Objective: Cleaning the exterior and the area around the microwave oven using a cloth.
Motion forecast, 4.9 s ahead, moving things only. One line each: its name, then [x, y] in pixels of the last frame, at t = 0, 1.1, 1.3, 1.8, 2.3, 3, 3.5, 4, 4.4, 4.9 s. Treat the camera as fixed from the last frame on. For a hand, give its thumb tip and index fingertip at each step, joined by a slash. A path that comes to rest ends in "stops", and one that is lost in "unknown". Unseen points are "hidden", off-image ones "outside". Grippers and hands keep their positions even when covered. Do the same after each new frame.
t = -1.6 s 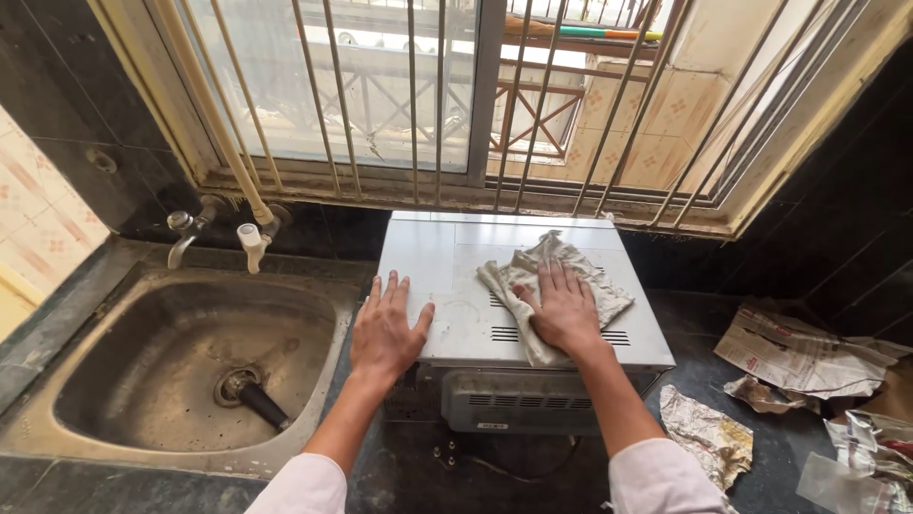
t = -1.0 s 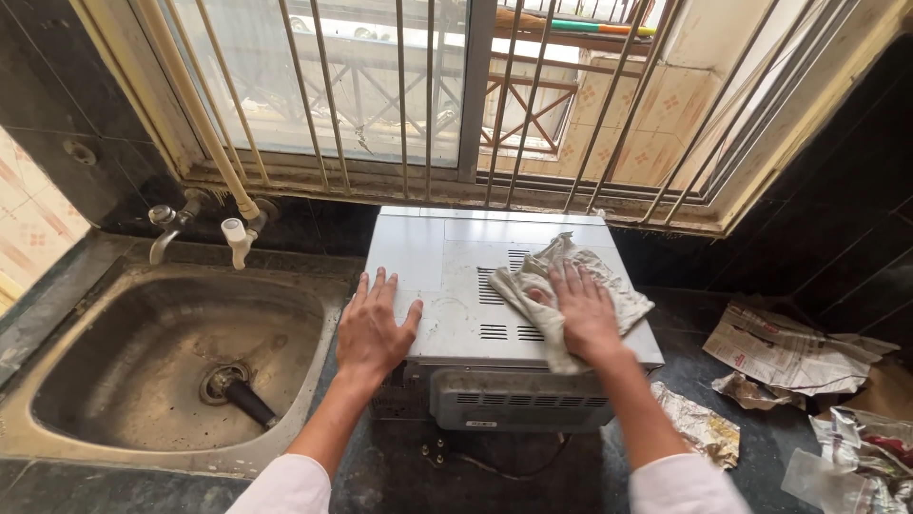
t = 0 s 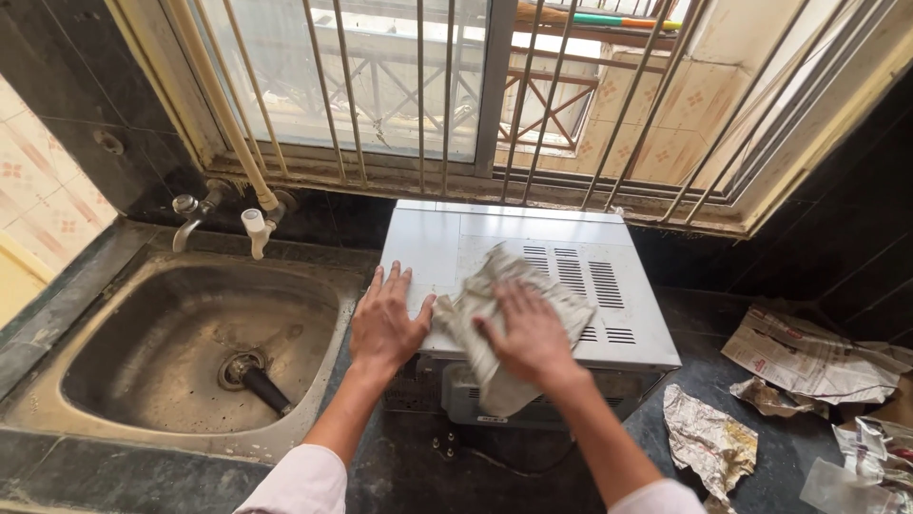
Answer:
dirty off-white cloth: [511, 323] [549, 320] [598, 280] [590, 307] [582, 324] [577, 301] [552, 310] [488, 332] [477, 336] [488, 327]
left hand: [430, 299]/[404, 271] [430, 298]/[404, 271] [429, 296]/[404, 270] [429, 298]/[405, 272] [431, 298]/[406, 273] [431, 298]/[406, 272] [426, 298]/[425, 258] [413, 302]/[422, 271] [411, 299]/[410, 262] [411, 296]/[412, 263]
right hand: [475, 314]/[496, 277] [516, 312]/[539, 275] [561, 266]/[592, 248] [546, 300]/[562, 274] [546, 319]/[564, 279] [538, 288]/[565, 259] [518, 297]/[543, 259] [458, 321]/[488, 288] [450, 312]/[489, 284] [457, 300]/[498, 277]

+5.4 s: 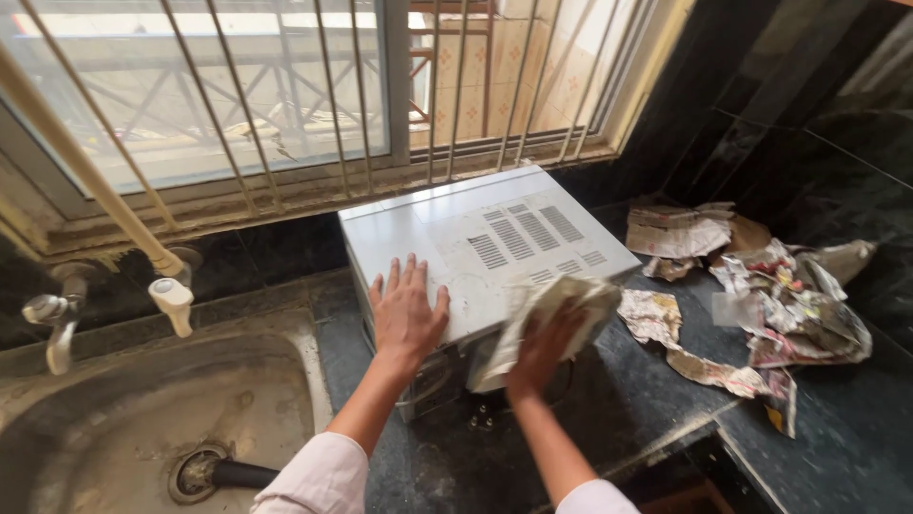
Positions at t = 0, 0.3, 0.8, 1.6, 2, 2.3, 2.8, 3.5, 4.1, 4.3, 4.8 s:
dirty off-white cloth: [549, 321] [523, 339] [518, 348] [565, 348] [477, 388] [540, 353] [529, 339] [577, 314] [526, 352] [465, 394] [444, 391]
right hand: [522, 320]/[560, 297] [497, 336]/[552, 310] [508, 342]/[552, 314] [534, 359]/[561, 358] [545, 358]/[576, 360] [539, 321]/[572, 325] [522, 348]/[534, 330] [570, 308]/[610, 297] [545, 348]/[540, 348] [507, 358]/[474, 342] [457, 355]/[425, 343]

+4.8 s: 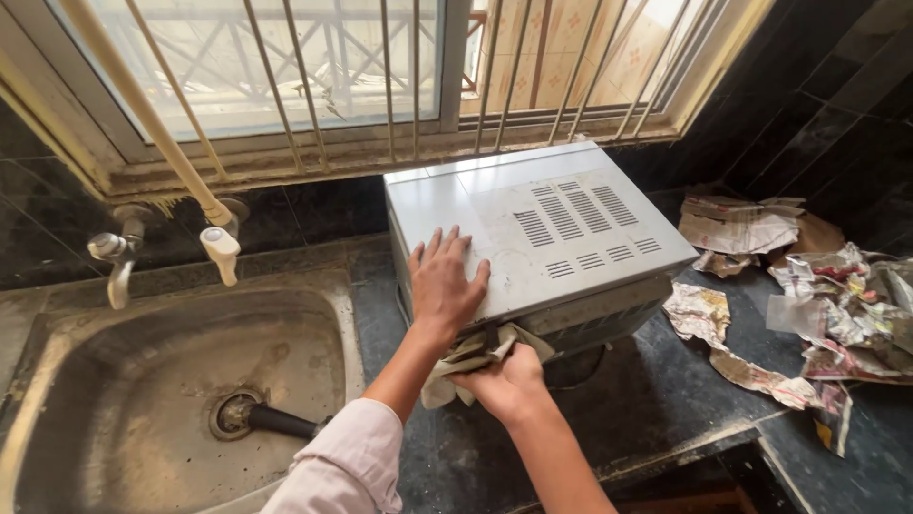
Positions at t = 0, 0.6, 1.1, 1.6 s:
dirty off-white cloth: [482, 360] [507, 331] [554, 313] [504, 322]
left hand: [485, 264]/[467, 239] [486, 265]/[468, 240] [485, 265]/[468, 240] [462, 265]/[472, 239]
right hand: [499, 327]/[467, 311] [521, 313]/[505, 305] [563, 322]/[559, 300] [497, 351]/[504, 315]

